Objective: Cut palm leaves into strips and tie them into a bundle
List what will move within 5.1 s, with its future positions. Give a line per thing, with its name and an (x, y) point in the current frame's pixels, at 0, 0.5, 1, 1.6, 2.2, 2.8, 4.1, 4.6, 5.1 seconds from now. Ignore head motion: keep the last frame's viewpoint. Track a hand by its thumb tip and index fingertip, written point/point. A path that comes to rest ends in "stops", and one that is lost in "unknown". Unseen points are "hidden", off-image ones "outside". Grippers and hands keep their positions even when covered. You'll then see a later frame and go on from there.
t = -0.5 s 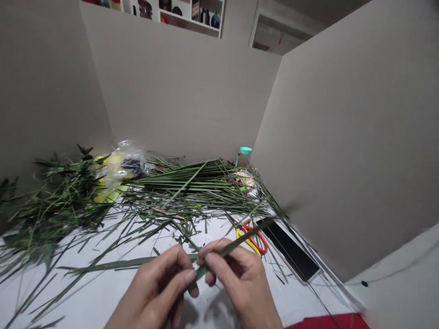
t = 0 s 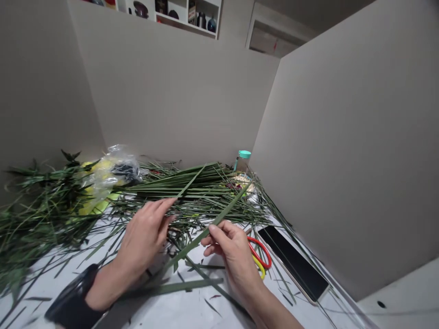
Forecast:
pointed green palm leaf strips: (209, 229) (220, 222) (222, 222) (222, 224) (213, 222) (212, 219) (211, 216) (211, 220) (180, 226)
left hand: (180, 214)/(181, 208) (195, 247)/(204, 232) (199, 237)/(202, 233) (196, 235)/(201, 240) (195, 236)/(191, 253) (199, 231)/(196, 239) (198, 236)/(194, 256) (197, 234)/(192, 255) (187, 222)/(181, 238)
right hand: (208, 223)/(209, 234) (208, 226)/(208, 233) (205, 232)/(203, 230) (202, 235)/(200, 232) (199, 237)/(196, 236) (206, 234)/(201, 236) (200, 240)/(195, 244) (198, 247)/(187, 250) (198, 257)/(186, 260)

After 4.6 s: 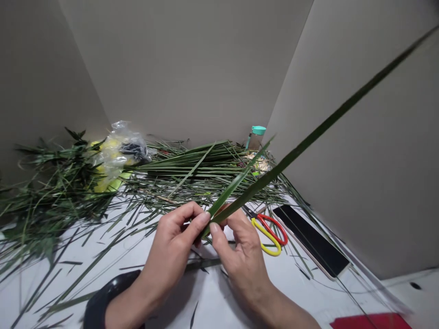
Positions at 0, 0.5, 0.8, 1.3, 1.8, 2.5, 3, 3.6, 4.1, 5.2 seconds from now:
pointed green palm leaf strips: (226, 196) (193, 202) (158, 175) (200, 193) (226, 196) (244, 201) (260, 196) (252, 197) (249, 199) (202, 222)
left hand: (212, 211)/(208, 232) (200, 199)/(194, 214) (171, 181)/(168, 191) (205, 207)/(201, 218) (213, 221)/(215, 231) (225, 233)/(222, 257) (219, 234)/(206, 261) (215, 225)/(202, 247) (215, 232)/(206, 260) (176, 232)/(169, 240)
right hand: (213, 224)/(202, 227) (215, 234)/(202, 237) (274, 250)/(264, 275) (202, 233)/(202, 245) (207, 229)/(215, 250) (232, 200)/(228, 212) (251, 193)/(250, 211) (246, 192)/(245, 206) (235, 199)/(234, 210) (227, 224)/(214, 230)

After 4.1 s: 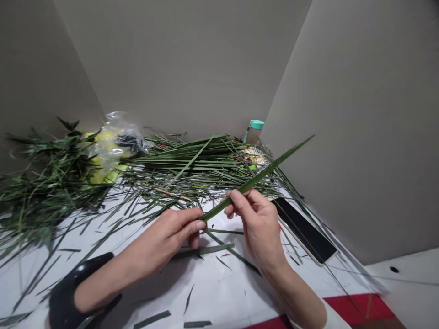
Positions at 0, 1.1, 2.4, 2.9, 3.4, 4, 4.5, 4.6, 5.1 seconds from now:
pointed green palm leaf strips: (244, 189) (198, 211) (189, 184) (196, 194) (204, 199) (196, 176) (186, 167) (185, 166) (142, 162)
long green palm leaf: (189, 253) hidden (201, 216) (201, 227) (208, 220) hidden hidden hidden (206, 117)
narrow green palm leaf: hidden hidden hidden hidden hidden hidden hidden (175, 149) (232, 87)
left hand: (210, 220)/(201, 245) (172, 220)/(165, 227) (204, 217)/(204, 223) (206, 223)/(213, 222) (206, 221)/(205, 237) (185, 208)/(183, 240) (177, 200)/(181, 234) (176, 200)/(180, 233) (152, 185)/(168, 206)
right hand: (231, 188)/(229, 200) (222, 213)/(209, 219) (200, 211)/(200, 220) (215, 198)/(217, 213) (209, 203)/(214, 220) (206, 157)/(207, 159) (175, 168)/(176, 161) (179, 158)/(180, 151) (243, 62)/(241, 68)

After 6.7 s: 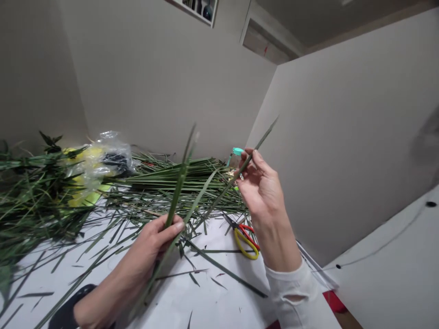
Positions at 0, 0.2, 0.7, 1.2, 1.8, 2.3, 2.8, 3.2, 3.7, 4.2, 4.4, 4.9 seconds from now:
pointed green palm leaf strips: (177, 194) (163, 175) (208, 208) (202, 207) (199, 197) (210, 194) (205, 188) (196, 196) (194, 186) (194, 198) (192, 194) (196, 195)
long green palm leaf: (182, 228) (174, 200) (193, 214) (217, 232) (212, 233) (213, 230) (214, 228) (205, 231) (201, 229) (193, 248) stops
narrow green palm leaf: (237, 175) (245, 224) (228, 213) (224, 220) (219, 221) (221, 218) (220, 220) (211, 246) (199, 244) (200, 248) stops
left hand: (188, 223)/(182, 229) (179, 197)/(173, 201) (221, 223)/(218, 230) (216, 241)/(206, 244) (208, 235)/(204, 245) (209, 236)/(207, 240) (209, 238)/(203, 244) (205, 231)/(199, 239) (201, 235)/(193, 241) (204, 234)/(198, 243) (205, 234)/(199, 243) (202, 232)/(199, 238)
right hand: (255, 150)/(254, 150) (258, 162)/(257, 162) (239, 193)/(238, 191) (230, 208)/(228, 201) (220, 212)/(217, 214) (223, 205)/(221, 207) (223, 206)/(222, 206) (214, 216)/(216, 208) (206, 222)/(210, 216) (204, 232)/(204, 222) (205, 233)/(206, 225) (205, 228)/(203, 226)

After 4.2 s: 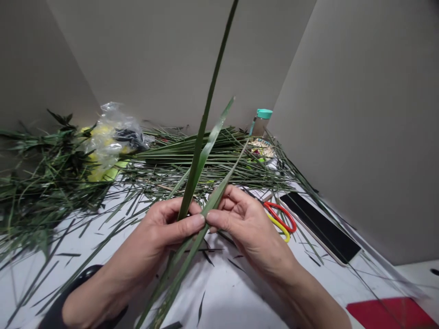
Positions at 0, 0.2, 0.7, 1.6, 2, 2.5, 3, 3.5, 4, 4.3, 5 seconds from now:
pointed green palm leaf strips: (194, 169) (190, 164) (197, 165) (191, 167) (201, 158) (181, 166) (194, 159) (169, 165) (160, 161) (170, 156) (187, 184)
long green palm leaf: (192, 233) (191, 239) (189, 236) (188, 236) (184, 238) (182, 231) (178, 247) (166, 234) (164, 224) (184, 225) (195, 240)
narrow green palm leaf: (202, 233) (202, 234) (201, 234) (207, 227) (208, 217) (215, 224) (215, 238) (301, 242) (311, 240) (205, 233) (206, 247)
left hand: (208, 216)/(201, 226) (208, 216)/(202, 226) (206, 212)/(203, 219) (205, 214)/(199, 224) (206, 212)/(201, 217) (202, 206)/(193, 212) (207, 209)/(202, 219) (195, 201)/(186, 201) (189, 192)/(180, 196) (200, 205)/(194, 212) (212, 226)/(205, 225)
right hand: (205, 215)/(207, 200) (204, 217)/(208, 204) (206, 210)/(205, 205) (208, 216)/(197, 213) (203, 213)/(206, 223) (213, 211)/(207, 217) (202, 214)/(205, 217) (259, 185)/(267, 201) (301, 171)/(297, 174) (210, 208)/(213, 212) (204, 216)/(207, 214)

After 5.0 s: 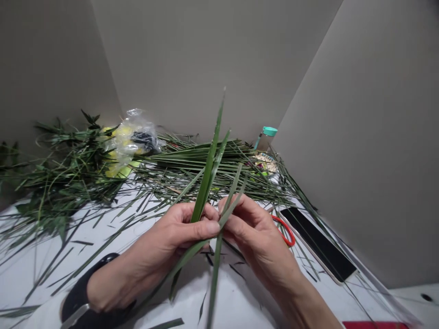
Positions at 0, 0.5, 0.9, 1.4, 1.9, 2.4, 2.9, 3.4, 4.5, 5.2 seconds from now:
pointed green palm leaf strips: (204, 187) (204, 177) (217, 180) (228, 180) (222, 181) (220, 182) (217, 184) (217, 183) (203, 179) (207, 157)
long green palm leaf: (209, 236) (216, 225) (216, 228) (221, 232) (219, 229) (221, 226) (223, 228) (223, 223) (216, 218) (225, 208)
narrow green palm leaf: (219, 242) (211, 239) (216, 244) (225, 229) (225, 223) (228, 221) (230, 222) (227, 218) (219, 214) (228, 205)
red and yellow scissors: (283, 231) (283, 231) (283, 231) (283, 231) (283, 231) (283, 231) (283, 231) (283, 231) (265, 223) (288, 231)
left hand: (225, 225)/(217, 224) (224, 223)/(213, 227) (228, 221)/(229, 228) (226, 224)/(226, 243) (226, 226)/(217, 256) (226, 226)/(219, 257) (226, 224)/(224, 242) (228, 226)/(217, 241) (222, 216)/(215, 227) (228, 206)/(219, 219)
right hand: (219, 216)/(220, 215) (222, 223)/(219, 210) (226, 211)/(224, 211) (248, 192)/(244, 201) (238, 198)/(233, 207) (259, 186)/(258, 202) (263, 182)/(259, 195) (237, 193)/(237, 207) (276, 227)/(269, 228) (281, 245)/(268, 214)

